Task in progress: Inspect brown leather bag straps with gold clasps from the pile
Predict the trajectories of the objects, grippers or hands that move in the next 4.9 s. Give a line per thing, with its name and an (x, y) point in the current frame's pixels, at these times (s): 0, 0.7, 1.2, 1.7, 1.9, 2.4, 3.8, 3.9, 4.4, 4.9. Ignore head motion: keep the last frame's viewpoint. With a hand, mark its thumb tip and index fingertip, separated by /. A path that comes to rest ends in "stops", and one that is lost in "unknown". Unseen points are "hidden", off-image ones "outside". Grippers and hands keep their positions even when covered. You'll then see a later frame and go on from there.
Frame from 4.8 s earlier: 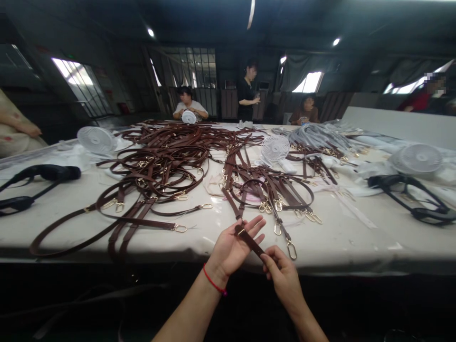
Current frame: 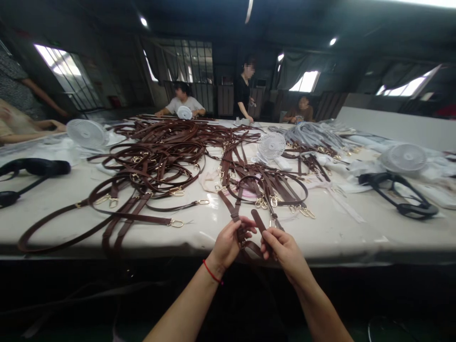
brown leather strap with gold clasps: (248, 242) (243, 241) (240, 237) (241, 232) (238, 224) (240, 230) (222, 227) (224, 227) (220, 226) (229, 229)
left hand: (243, 221)/(250, 222) (239, 216)/(247, 220) (235, 221)/(245, 228) (231, 221)/(247, 242) (245, 231)/(245, 243) (233, 214)/(244, 212) (215, 211)/(221, 209) (216, 211)/(222, 207) (214, 211)/(220, 211) (221, 208)/(228, 210)
right hand: (262, 232)/(262, 245) (248, 243)/(250, 256) (244, 221)/(244, 220) (249, 193)/(254, 198) (249, 181)/(253, 187) (233, 209)/(237, 200) (223, 231)/(224, 238) (223, 229)/(225, 234) (221, 227)/(226, 233) (227, 222)/(234, 228)

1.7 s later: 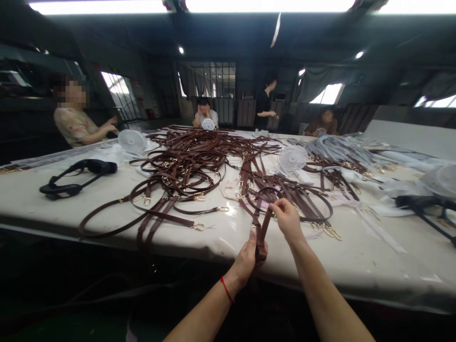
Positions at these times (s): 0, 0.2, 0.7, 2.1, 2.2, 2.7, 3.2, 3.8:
brown leather strap with gold clasps: (261, 242) (258, 234) (260, 241) (242, 235) (245, 235) (241, 234) (250, 238) (249, 235)
left hand: (252, 230)/(267, 254) (266, 242)/(264, 254) (254, 224)/(264, 222) (236, 218)/(242, 217) (238, 219)/(243, 216) (235, 218)/(241, 219) (243, 216)/(249, 219) (245, 215)/(251, 213)
right hand: (270, 204)/(274, 209) (271, 192)/(274, 198) (254, 218)/(258, 210) (244, 239)/(244, 246) (244, 237)/(245, 243) (241, 235)/(245, 241) (248, 230)/(254, 238) (247, 218)/(248, 227)

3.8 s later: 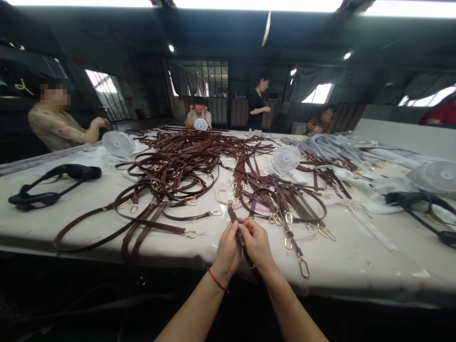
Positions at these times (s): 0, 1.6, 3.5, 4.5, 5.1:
brown leather strap with gold clasps: (243, 242) (256, 264) (264, 223) hidden hidden
left hand: (238, 221)/(245, 218) (265, 270)/(267, 278) unknown
right hand: (241, 225)/(242, 233) (247, 234)/(249, 237) (339, 225)/(335, 221) (200, 174)/(207, 175) (217, 181)/(215, 186)

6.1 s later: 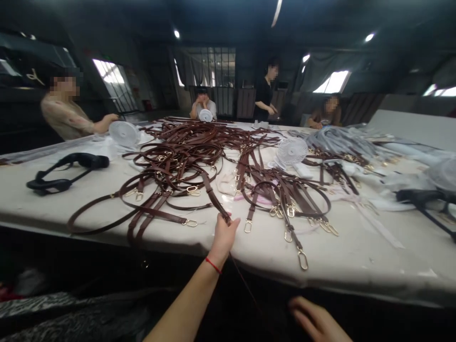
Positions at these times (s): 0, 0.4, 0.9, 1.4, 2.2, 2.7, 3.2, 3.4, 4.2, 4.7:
brown leather strap with gold clasps: (227, 219) (251, 228) (249, 235) (258, 229) (257, 230) (259, 232) (257, 231) (270, 221) (256, 227) (260, 225)
left hand: (240, 219)/(231, 216) (260, 258)/(250, 230) (251, 221)/(252, 229) (249, 223)/(241, 222) (253, 221)/(256, 217) (255, 228)/(259, 225) (253, 225)/(258, 227) (246, 219)/(247, 224) (267, 229)/(261, 225) (265, 224)/(259, 219)
right hand: (289, 307)/(283, 305) (249, 223)/(251, 217) (260, 247)/(255, 238) (287, 231)/(290, 229) (262, 239)/(263, 238) (263, 237)/(265, 232) (258, 241)/(264, 237) (266, 232)/(273, 232) (263, 233)/(266, 226) (275, 221)/(271, 231)

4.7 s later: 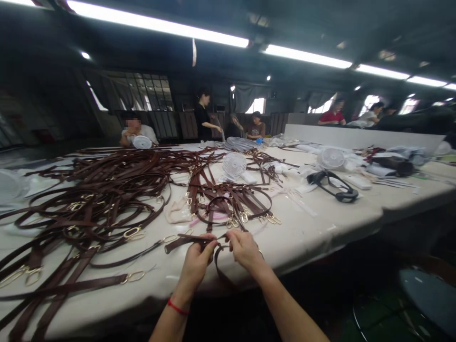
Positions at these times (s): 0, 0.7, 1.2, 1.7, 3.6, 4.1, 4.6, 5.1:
brown leather strap with gold clasps: (215, 244) (207, 247) (202, 260) (230, 300) (224, 249) (245, 261) (213, 253) (209, 267)
left hand: (218, 241)/(215, 239) (202, 238)/(203, 235) (181, 236)/(182, 238) (231, 282)/(236, 291) unknown
right hand: (228, 234)/(228, 246) (212, 252)/(212, 244) (251, 303)/(245, 300) unknown

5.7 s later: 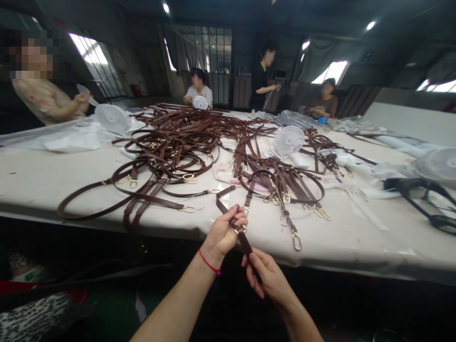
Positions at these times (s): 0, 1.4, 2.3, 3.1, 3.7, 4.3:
brown leather strap with gold clasps: (242, 239) (239, 239) (241, 232) (246, 232) (245, 228) (262, 228)
left hand: (238, 208)/(238, 207) (241, 214)/(238, 213) (239, 205)/(237, 208) (242, 206)/(241, 209) (248, 209)/(251, 212) (257, 224)/(265, 223)
right hand: (250, 253)/(243, 265) (242, 249)/(247, 250) (244, 218)/(243, 221) (258, 226)/(253, 226) (247, 230)/(246, 229) (275, 211)/(271, 213)

